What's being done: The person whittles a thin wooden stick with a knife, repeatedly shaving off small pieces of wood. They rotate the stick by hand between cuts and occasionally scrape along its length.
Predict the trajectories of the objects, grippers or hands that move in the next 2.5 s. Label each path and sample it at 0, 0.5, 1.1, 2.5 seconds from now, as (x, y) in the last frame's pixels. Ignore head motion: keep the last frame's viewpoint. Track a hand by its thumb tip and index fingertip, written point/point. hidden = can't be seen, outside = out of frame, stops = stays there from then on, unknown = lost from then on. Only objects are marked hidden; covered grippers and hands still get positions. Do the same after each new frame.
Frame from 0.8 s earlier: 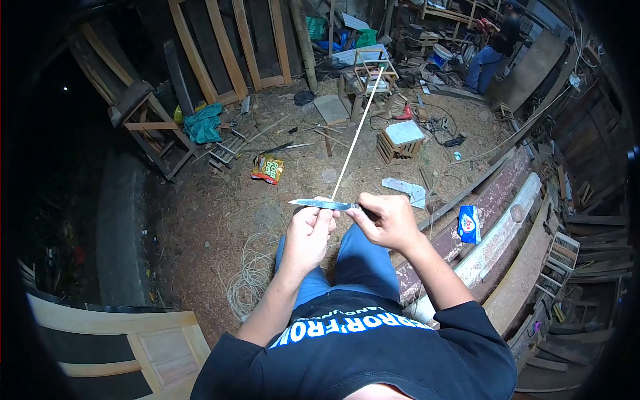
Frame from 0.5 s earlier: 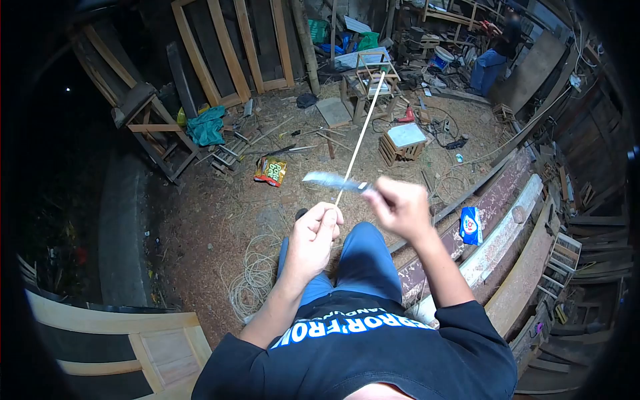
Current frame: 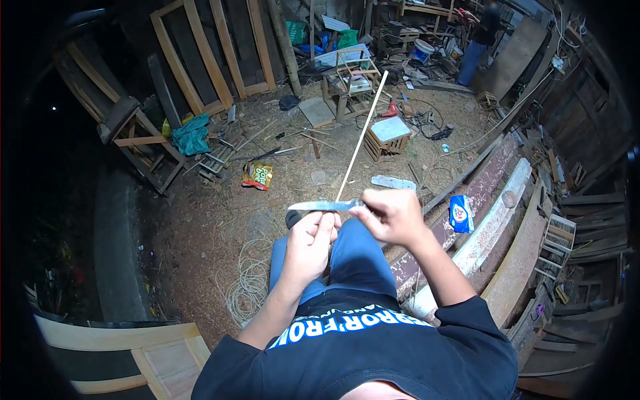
thin wooden stick: (362, 137) (365, 149) (368, 159) (338, 182)
knife with dark handle: (347, 206) (359, 203) (365, 202) (402, 181)
left hand: (331, 213)/(338, 224) (333, 220)/(340, 233) (336, 230)/(342, 241) (309, 243)/(315, 254)
right hand: (352, 211)/(375, 213) (360, 211)/(382, 214) (366, 209)/(388, 213) (397, 174)/(402, 185)

